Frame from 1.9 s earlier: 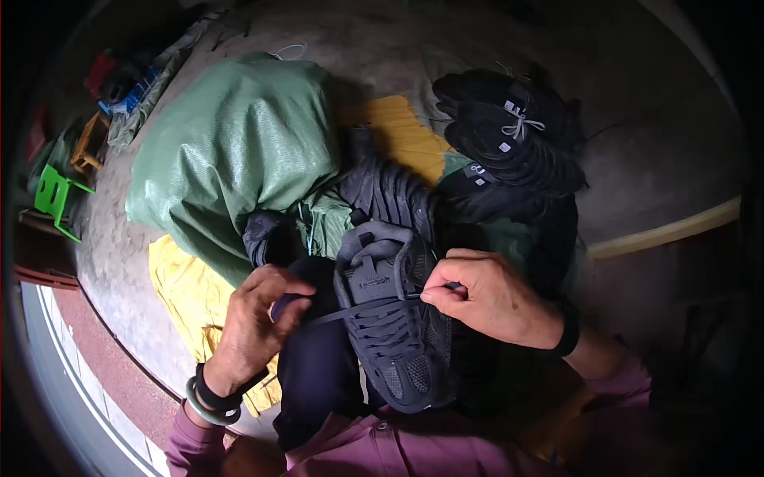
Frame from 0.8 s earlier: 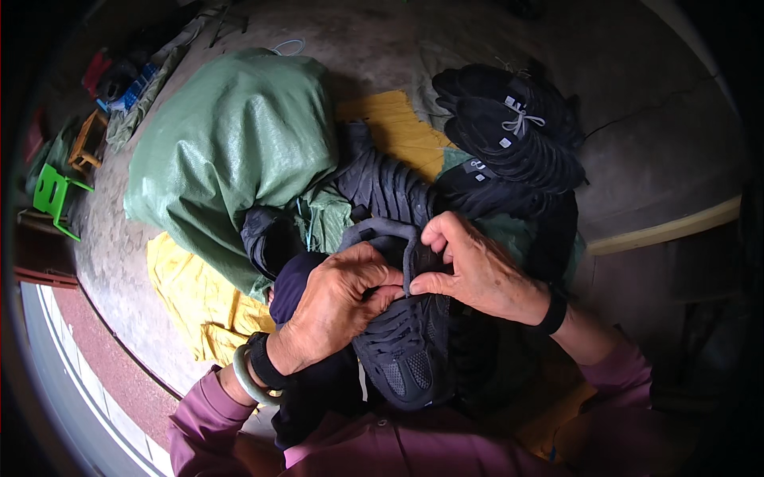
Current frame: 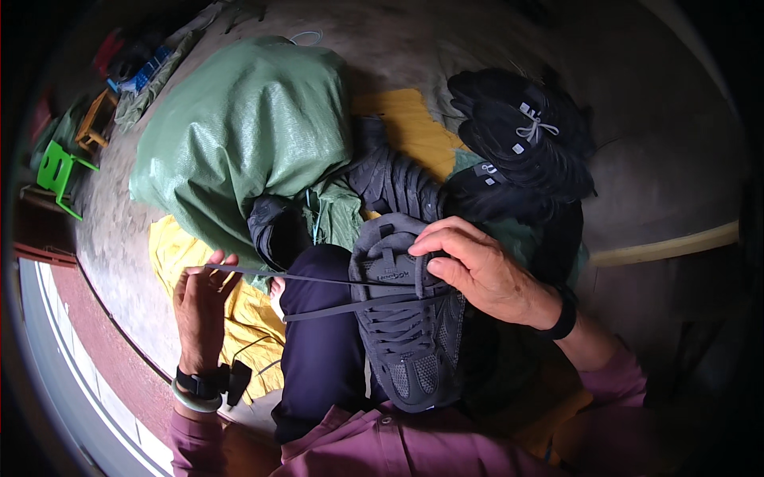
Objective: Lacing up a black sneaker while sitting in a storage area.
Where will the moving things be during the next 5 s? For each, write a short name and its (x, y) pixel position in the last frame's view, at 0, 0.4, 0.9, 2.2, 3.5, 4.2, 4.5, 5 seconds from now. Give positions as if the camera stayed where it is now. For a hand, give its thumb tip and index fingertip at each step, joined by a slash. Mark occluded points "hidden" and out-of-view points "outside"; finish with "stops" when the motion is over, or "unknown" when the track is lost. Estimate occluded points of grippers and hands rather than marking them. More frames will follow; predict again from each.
dark flat shoelace: (376, 301) (376, 298) (367, 297) (380, 302) (399, 300) (375, 302) (299, 331) (351, 318)
left hand: (197, 267)/(208, 271) (273, 254)/(279, 247) (357, 301)/(361, 298) (330, 270)/(339, 271) (323, 288)/(322, 275) (307, 319)/(305, 322) (305, 355)/(300, 350) (301, 354)/(297, 350)
right hand: (430, 271)/(418, 251) (413, 266)/(416, 256) (388, 287)/(389, 283) (424, 259)/(420, 256) (436, 223)/(442, 224) (405, 201)/(398, 187) (320, 323)/(284, 295) (384, 273)/(390, 268)

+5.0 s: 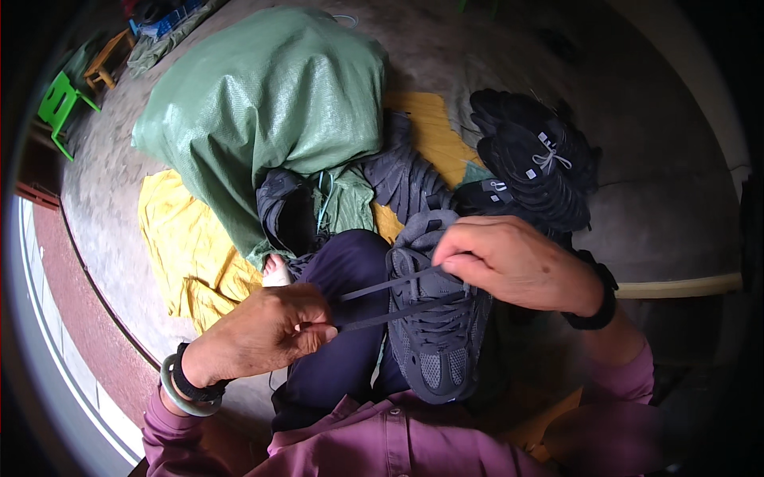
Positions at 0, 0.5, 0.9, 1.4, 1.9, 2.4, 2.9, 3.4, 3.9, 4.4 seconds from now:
black sneaker upper: (434, 310) (439, 314) (436, 312) (428, 315) (430, 316) (433, 315) (432, 310) (439, 309) (452, 308) (452, 309)
dark flat shoelace: (406, 308) (427, 304) (423, 302) (416, 298) (414, 301) (418, 301) (429, 292) (440, 291) (451, 299) (457, 298)
left hand: (330, 340)/(323, 335) (390, 301)/(394, 268) (391, 301)/(394, 293) (396, 299)/(393, 294) (390, 308)/(390, 307) (401, 298)/(395, 301) (389, 299)/(381, 295) (381, 304)/(373, 297) (429, 277)/(436, 264) (447, 284)/(450, 271)
right hand: (446, 267)/(447, 263) (441, 287)/(450, 284) (441, 294)/(442, 287) (432, 296)/(433, 287) (431, 291)/(431, 285) (426, 287)/(429, 284) (477, 286)/(482, 283) (578, 221)/(575, 220) (493, 270)/(489, 263) (489, 277)/(500, 276)

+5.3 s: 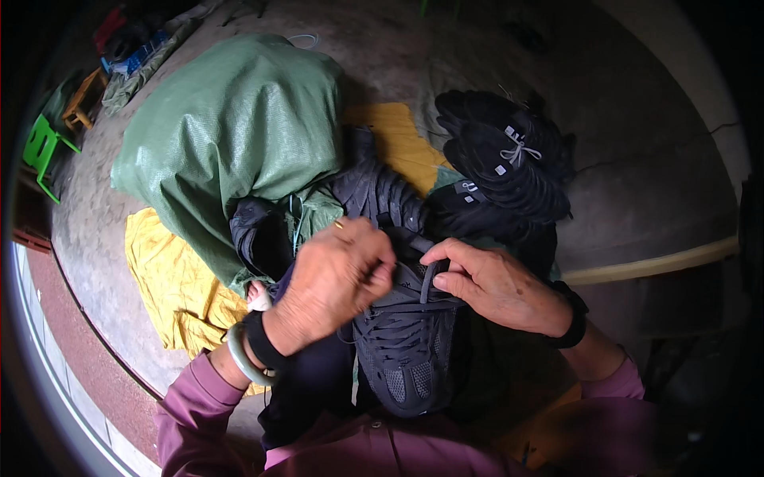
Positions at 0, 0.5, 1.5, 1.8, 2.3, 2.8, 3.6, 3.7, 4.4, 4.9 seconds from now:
black sneaker upper: (406, 324) (401, 321) (283, 284) (228, 273) (329, 299) hidden hidden hidden hidden hidden
dark flat shoelace: (406, 308) (398, 309) hidden hidden (302, 289) hidden hidden hidden hidden hidden
black sneaker upper: hidden hidden (386, 326) (421, 293) (565, 290) (408, 321) (396, 316) (396, 318) (389, 319) (423, 323)
left hand: (380, 269)/(382, 261) (355, 257)/(355, 243) (279, 240)/(291, 210) (250, 236)/(259, 204) (271, 234)/(283, 210) (379, 281)/(394, 250) (382, 276)/(363, 250) (386, 275)/(367, 247) (362, 269)/(352, 251) (277, 280)/(271, 268)
right hand: (440, 284)/(435, 262) (434, 268)/(424, 255) (427, 275)/(412, 265) (492, 249)/(476, 230) (609, 254)/(583, 233) (503, 311)/(480, 266) (439, 258)/(422, 238) (440, 258)/(422, 237) (424, 254)/(407, 244) (462, 250)/(429, 244)

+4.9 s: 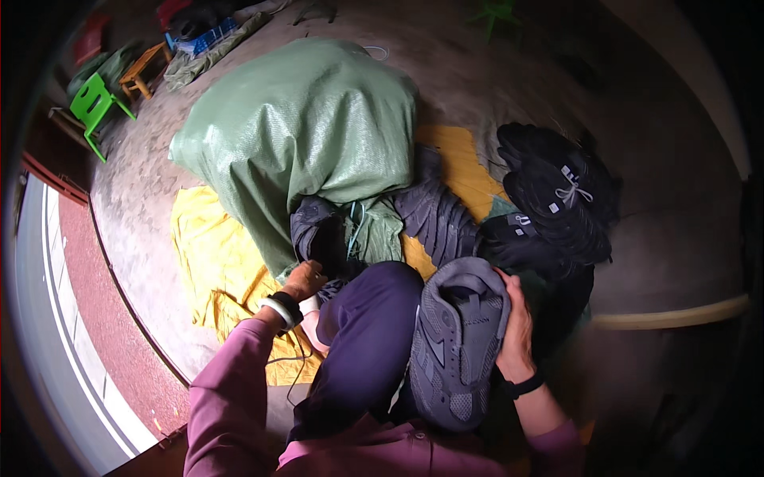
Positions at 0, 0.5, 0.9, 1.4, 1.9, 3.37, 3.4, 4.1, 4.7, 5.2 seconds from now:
dark flat shoelace: hidden hidden hidden (312, 280) (313, 285) (477, 354) (475, 358) (459, 451) (430, 430) (429, 429)
left hand: (324, 280)/(319, 268) (335, 295)/(330, 287) (333, 296)/(327, 289) (310, 280)/(309, 273) (310, 272)/(312, 270) (138, 262)/(138, 257) (135, 269)/(135, 263) (97, 273)/(100, 278) (327, 325)/(337, 302) (438, 309)/(432, 279)
right hand: (517, 277)/(486, 268) (528, 281)/(499, 274) (528, 283)/(504, 274) (522, 272)/(498, 268) (485, 329)/(482, 316) (708, 334)/(707, 332) (707, 334)/(707, 329) (710, 370)/(714, 358) (542, 353)/(539, 351) (479, 356)/(466, 361)

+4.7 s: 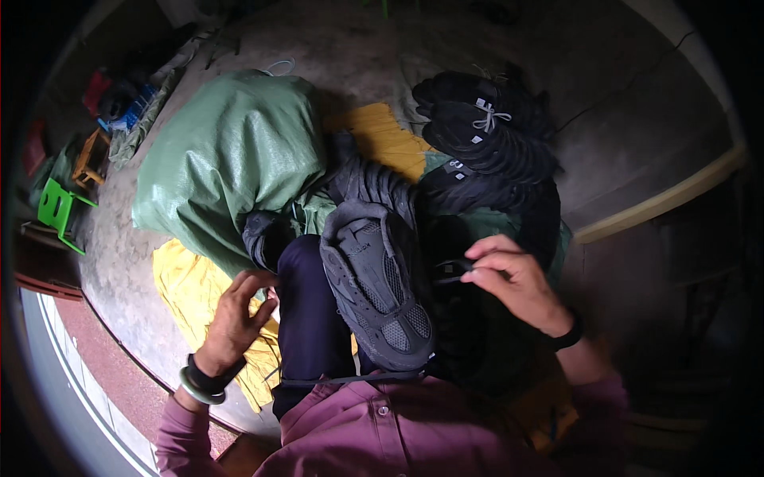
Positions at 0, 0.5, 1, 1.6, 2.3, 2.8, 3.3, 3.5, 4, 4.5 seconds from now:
dark flat shoelace: (382, 377) (384, 377) (381, 379) (378, 375) (384, 374) (383, 375) (380, 372) (380, 373) (386, 308) (381, 310)
left hand: (273, 305)/(274, 283) (344, 259)/(337, 236) (362, 254)/(348, 232) (346, 282)/(347, 272) (372, 316)/(370, 304) (372, 316)/(370, 306) (373, 320)/(372, 304) (373, 319)/(372, 303) (360, 319)/(363, 312) (120, 349)/(118, 354)
right hand: (473, 273)/(472, 273) (408, 294)/(401, 303) (399, 311)/(395, 314) (413, 306)/(407, 300) (403, 306)/(403, 299) (398, 307)/(399, 304) (404, 300)/(400, 293) (400, 298)/(402, 291) (406, 309)/(410, 295) (547, 255)/(537, 260)

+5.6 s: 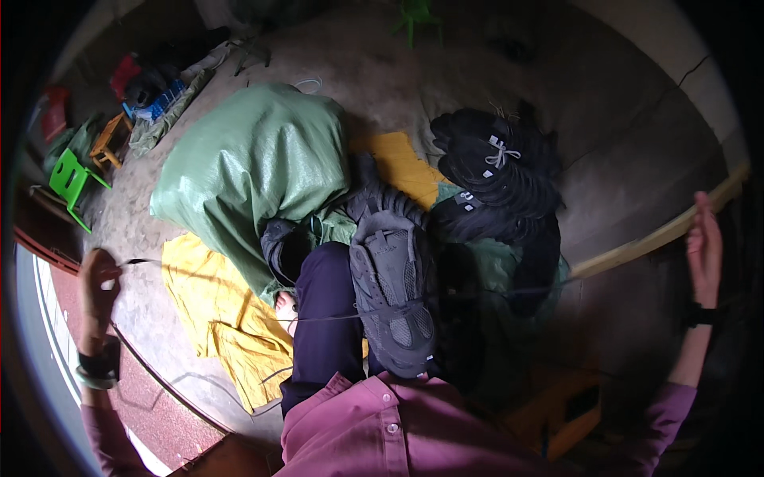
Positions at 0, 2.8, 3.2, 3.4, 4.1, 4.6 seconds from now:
dark flat shoelace: (394, 309) (519, 236) (393, 311) (371, 316) (369, 310) (406, 305)
left hand: (117, 277)/(112, 262) (395, 326)/(395, 309) (224, 311)/(243, 299) (167, 299)/(174, 296) (307, 305)/(313, 299) (392, 292)/(396, 287)

